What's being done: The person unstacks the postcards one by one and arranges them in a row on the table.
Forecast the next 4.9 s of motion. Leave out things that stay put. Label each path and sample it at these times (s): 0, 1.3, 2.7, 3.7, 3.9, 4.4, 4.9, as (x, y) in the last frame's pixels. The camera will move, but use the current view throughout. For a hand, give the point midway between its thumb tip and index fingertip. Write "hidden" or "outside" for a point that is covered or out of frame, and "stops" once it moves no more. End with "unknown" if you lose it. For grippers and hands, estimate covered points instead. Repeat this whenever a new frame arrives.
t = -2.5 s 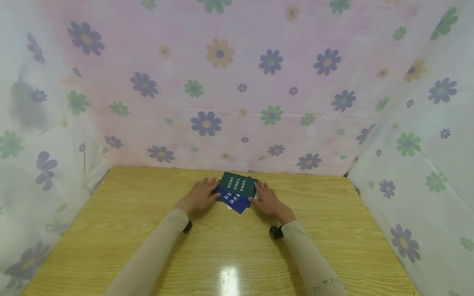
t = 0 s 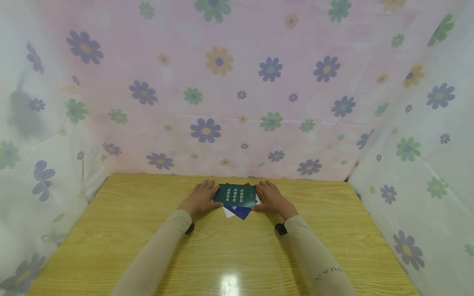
dark green postcard with three lines of bold text: (237, 196) (238, 200) (236, 230) stops
left hand: (216, 194) (216, 199) (212, 228) (212, 232) (212, 232) stops
right hand: (249, 196) (250, 200) (250, 230) (251, 232) (251, 232) (251, 232) (248, 235)

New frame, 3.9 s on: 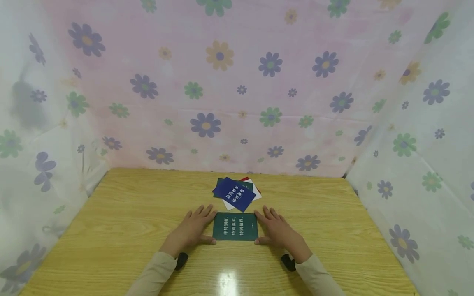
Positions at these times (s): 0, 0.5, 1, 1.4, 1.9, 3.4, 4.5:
left hand: (212, 226) (212, 226) (212, 223) (209, 212) (208, 196) (209, 199) (210, 202)
right hand: (250, 226) (250, 226) (247, 229) (245, 226) (245, 204) (242, 199) (243, 196)

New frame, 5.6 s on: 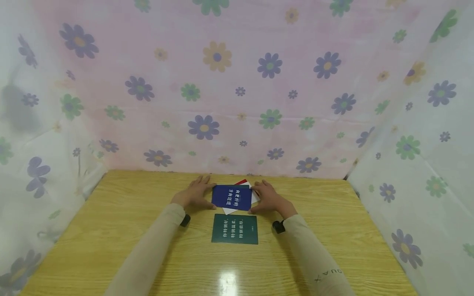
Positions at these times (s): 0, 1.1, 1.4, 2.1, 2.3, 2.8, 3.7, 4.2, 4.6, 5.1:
blue postcard with white text: (232, 197) (232, 194) (232, 193) (238, 201) (239, 204) (245, 212) (257, 226) (266, 228) (272, 230) (280, 231)
left hand: (212, 195) (210, 193) (211, 192) (214, 199) (216, 202) (222, 209) (233, 223) (242, 227) (248, 229) (256, 230)
right hand: (245, 199) (245, 195) (248, 194) (252, 202) (254, 205) (259, 213) (271, 227) (280, 230) (286, 230) (294, 232)

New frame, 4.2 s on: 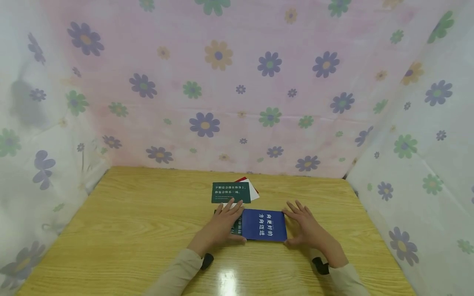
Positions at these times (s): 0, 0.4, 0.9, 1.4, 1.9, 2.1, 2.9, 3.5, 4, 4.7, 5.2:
blue postcard with white text: (264, 224) (271, 226) (278, 227) stops
left hand: (241, 223) (247, 225) (255, 226) (256, 226) unknown
right hand: (279, 226) (285, 227) (292, 228) (292, 228) (291, 227) (291, 227) (292, 225) (283, 235) (260, 241) (246, 220) (244, 207)

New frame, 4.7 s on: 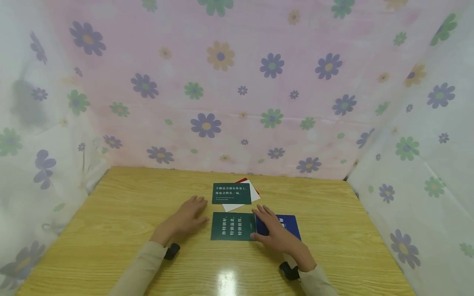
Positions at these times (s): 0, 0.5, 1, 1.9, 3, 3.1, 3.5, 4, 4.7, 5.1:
left hand: (203, 209) (207, 200) (210, 196) stops
right hand: (247, 222) (245, 208) (242, 201) (241, 194) (243, 195) stops

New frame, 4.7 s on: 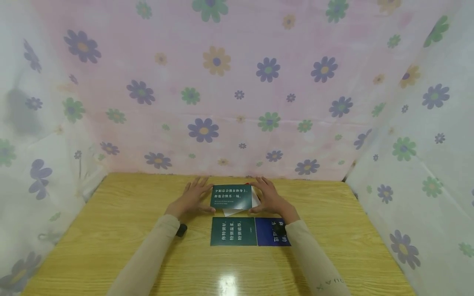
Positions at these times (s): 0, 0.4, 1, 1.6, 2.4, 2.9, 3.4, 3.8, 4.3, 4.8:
dark green postcard with two lines of text: (231, 197) (231, 199) (229, 207) (224, 211) (217, 216) (210, 219) (201, 223) (194, 225) (188, 228) (185, 227)
right hand: (244, 197) (245, 200) (244, 208) (240, 212) (232, 216) (226, 219) (217, 224) (211, 226) (205, 228) unknown

